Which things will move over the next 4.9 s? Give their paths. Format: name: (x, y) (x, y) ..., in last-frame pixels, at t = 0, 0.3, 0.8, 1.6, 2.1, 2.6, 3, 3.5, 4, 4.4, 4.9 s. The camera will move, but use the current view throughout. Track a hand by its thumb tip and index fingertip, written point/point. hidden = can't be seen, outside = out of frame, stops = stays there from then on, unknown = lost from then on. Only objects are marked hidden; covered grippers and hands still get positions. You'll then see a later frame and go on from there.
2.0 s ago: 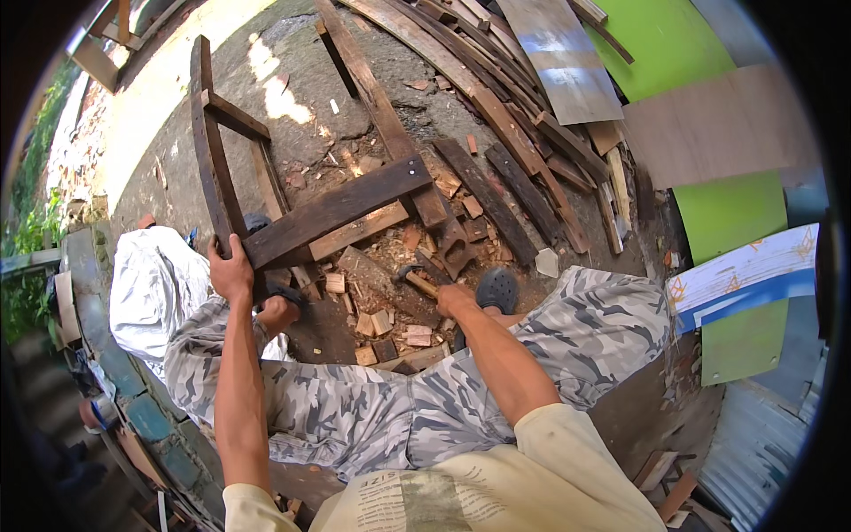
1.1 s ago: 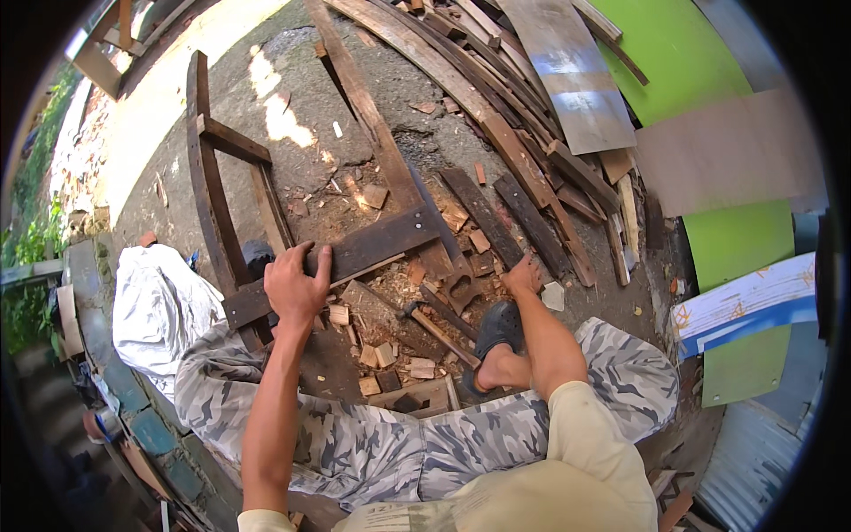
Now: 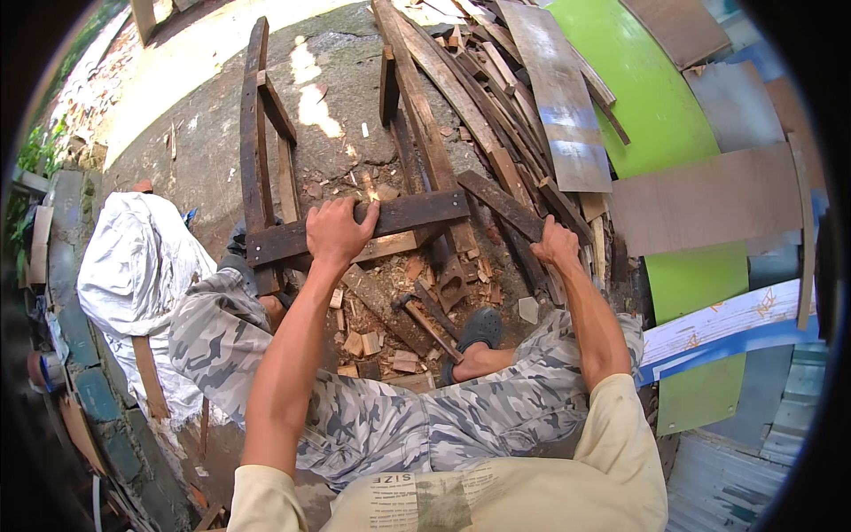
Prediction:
dark weathered wooden plank: (507, 207) (506, 171) (497, 208) (334, 182) (350, 169) (348, 179) (348, 183) (349, 188) (350, 181) (346, 177) (347, 166)
left hand: (374, 206)/(353, 207) (374, 210)/(355, 202) (383, 224)/(361, 198) (231, 194)/(233, 197) (239, 197)/(241, 199) (238, 200)/(248, 202) (240, 207)/(249, 209) (237, 209)/(245, 214) (236, 204)/(244, 215) (222, 200)/(238, 212) (227, 201)/(245, 201)
right hand: (533, 250)/(551, 226) (511, 239)/(539, 223) (500, 241)/(524, 236) (418, 190)/(410, 150) (461, 148)/(460, 154) (457, 158)/(458, 155) (458, 165)/(460, 162) (461, 168)/(464, 170) (461, 169)/(463, 173) (470, 142)/(475, 158) (459, 145)/(463, 144)

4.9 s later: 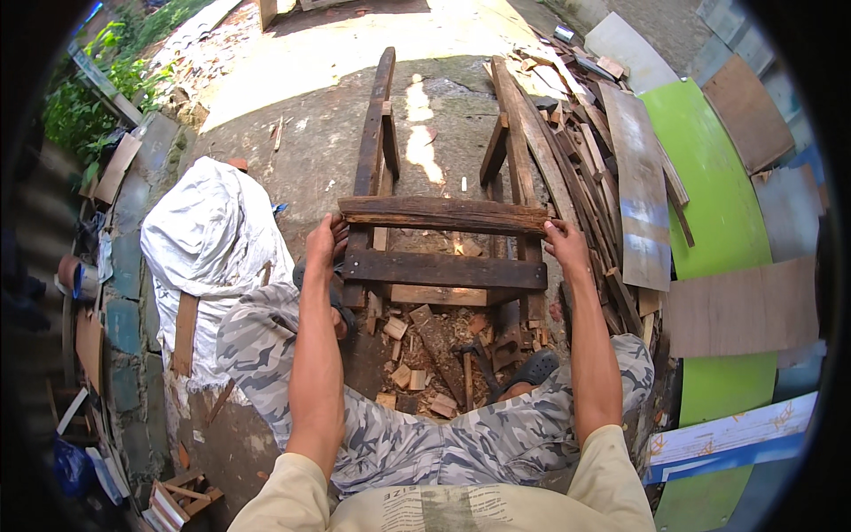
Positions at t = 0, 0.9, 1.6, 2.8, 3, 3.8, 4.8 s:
dark weathered wooden plank: (443, 214) (440, 236) (439, 237) (439, 237) (444, 238) (409, 238) (467, 276)
left hand: (328, 211)/(343, 216) (331, 224)/(337, 235) (336, 230)/(334, 232) (331, 221)/(339, 236) (344, 223)/(345, 237) (304, 157)/(308, 160) (524, 291)/(531, 247)
right hand: (545, 222)/(548, 221) (542, 248)/(541, 247) (545, 242)/(543, 253) (534, 242)/(542, 249) (538, 241)/(545, 252) (514, 289)/(505, 290) (424, 290)/(411, 294)

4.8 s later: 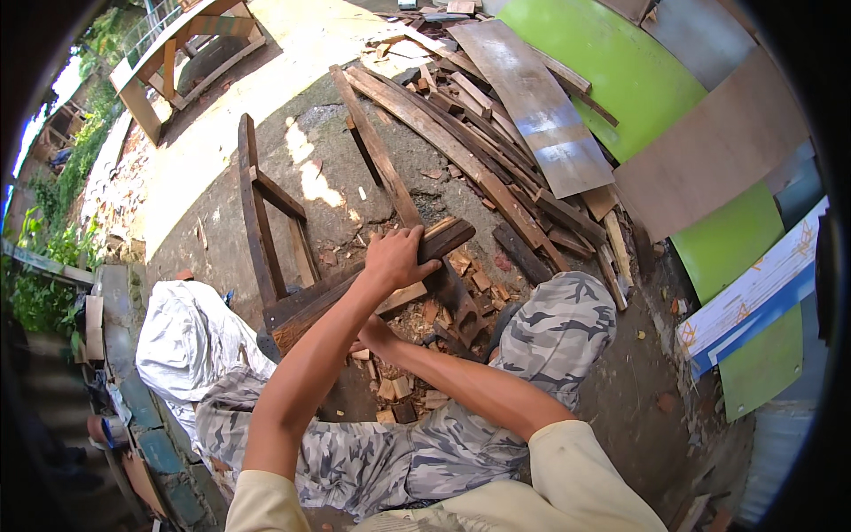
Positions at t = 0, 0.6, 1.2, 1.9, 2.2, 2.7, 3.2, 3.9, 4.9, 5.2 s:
hand saw with wooden handle: (456, 299) (456, 299) (453, 288) (448, 285) (462, 254) (497, 205) (461, 217) stops
left hand: (431, 268)/(418, 223) (405, 277)/(396, 230) (411, 277)/(389, 243) (414, 269)/(409, 236) (423, 250)/(416, 230) (437, 227)/(429, 221) (351, 188)/(360, 195) (414, 270)/(378, 251) (403, 279)/(386, 249) (402, 279)/(387, 250)
right hand: (341, 312)/(339, 320) (467, 342)/(473, 332) (464, 335)/(467, 329) (465, 325)/(473, 325) (485, 281)/(489, 284) (504, 235)/(524, 238) (443, 238)/(479, 231) (452, 236)/(475, 229) (454, 254)/(464, 232) (450, 253)/(462, 234)

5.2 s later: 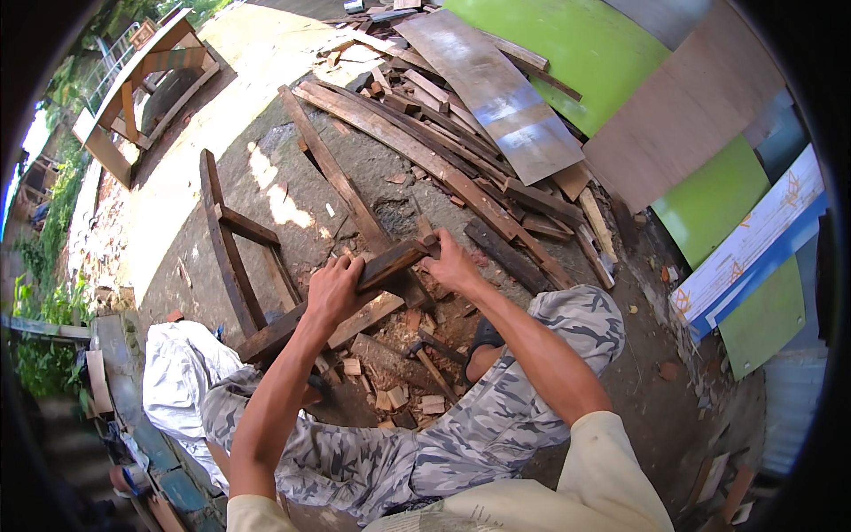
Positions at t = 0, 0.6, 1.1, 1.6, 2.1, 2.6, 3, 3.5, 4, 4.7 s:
dark weathered wooden plank: (340, 295) (340, 298) (334, 300) (335, 302) (335, 315) (331, 300) (324, 300) (321, 294) (325, 295) (337, 286)
hand saw with wooden handle: (423, 223) (421, 220) (428, 215) (415, 223) (411, 235) (420, 258) (432, 283) (431, 278) (441, 286) (440, 297)
left hand: (378, 294)/(359, 267) (407, 270)/(392, 244) (407, 256)/(384, 245) (395, 283)/(369, 264) (400, 292)/(383, 276) (402, 272)/(383, 247) (398, 237)/(379, 243) (387, 235)/(367, 241) (387, 236)/(369, 241) (388, 241)/(369, 251)
right hand: (422, 260)/(432, 239) (423, 260)/(432, 235) (425, 245)/(441, 237) (427, 271)/(439, 273) (416, 287)/(429, 282) (427, 301)/(443, 299) (445, 338)/(455, 330) (444, 346)/(454, 342) (461, 355)/(471, 360) (466, 368)/(476, 376)

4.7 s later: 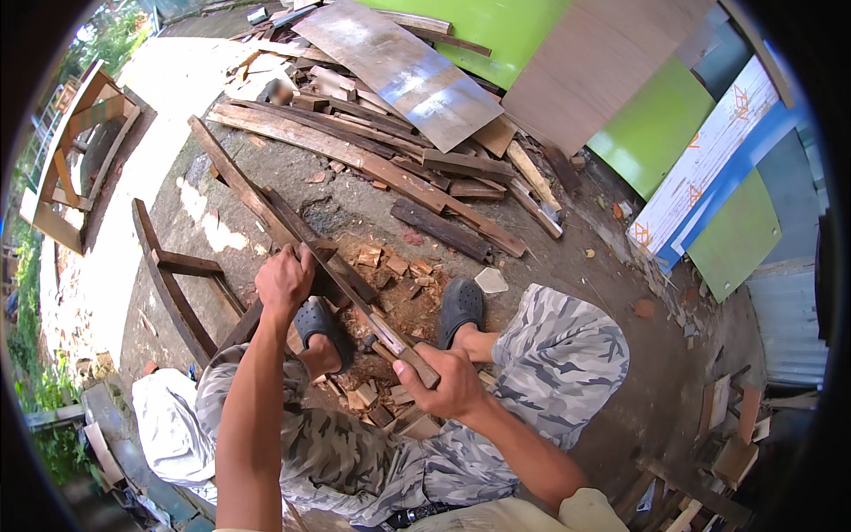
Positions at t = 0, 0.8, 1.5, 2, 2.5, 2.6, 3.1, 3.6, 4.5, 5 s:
dark weathered wooden plank: (269, 303) (263, 321) (263, 309) (270, 304) (271, 303) (270, 300) (270, 305) (269, 307) (260, 325) (259, 325)
hand saw with wooden handle: (352, 295) (358, 294) (314, 257) (325, 264) (337, 276) (321, 255) (326, 261) (331, 267) (381, 311) (377, 307)
right hand: (395, 363)/(412, 368) (397, 352)/(403, 311) (363, 322)/(350, 282) (369, 337)/(354, 291) (382, 348)/(365, 301) (365, 326)/(349, 282) (375, 327)/(359, 283) (381, 331)/(365, 285) (440, 385)/(427, 342) (429, 374)/(415, 330)

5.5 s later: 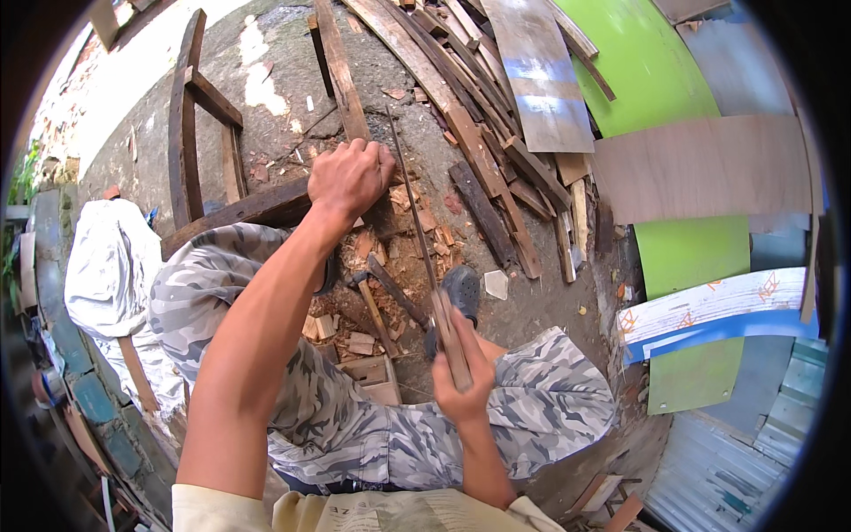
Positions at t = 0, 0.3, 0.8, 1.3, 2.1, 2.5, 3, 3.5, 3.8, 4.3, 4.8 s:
dark weathered wooden plank: (277, 203) (279, 202) (281, 200) (277, 198) (292, 196) (289, 194) (278, 203) (274, 204) (280, 204) stops
hand saw with wooden handle: (425, 255) (411, 168) (426, 234) (429, 256) (425, 246) (418, 231) (415, 230) (410, 214) (417, 212) (425, 240) (434, 272)
left hand: (386, 150)/(367, 162) (391, 150)/(372, 159) (393, 163)/(370, 159) (391, 181)/(365, 162) (382, 182)/(358, 166) (382, 179)/(358, 163) (389, 181)/(363, 165) (392, 179)/(366, 163) stops
right hand: (444, 355)/(457, 306) (431, 263)/(439, 213) (443, 329)/(455, 281) (438, 338)/(450, 288) (439, 374)/(459, 318) (434, 348)/(450, 292) (435, 327)/(453, 276) (434, 305)/(446, 253) (434, 295)/(447, 245) (437, 326)/(450, 276) (450, 360)/(462, 311)

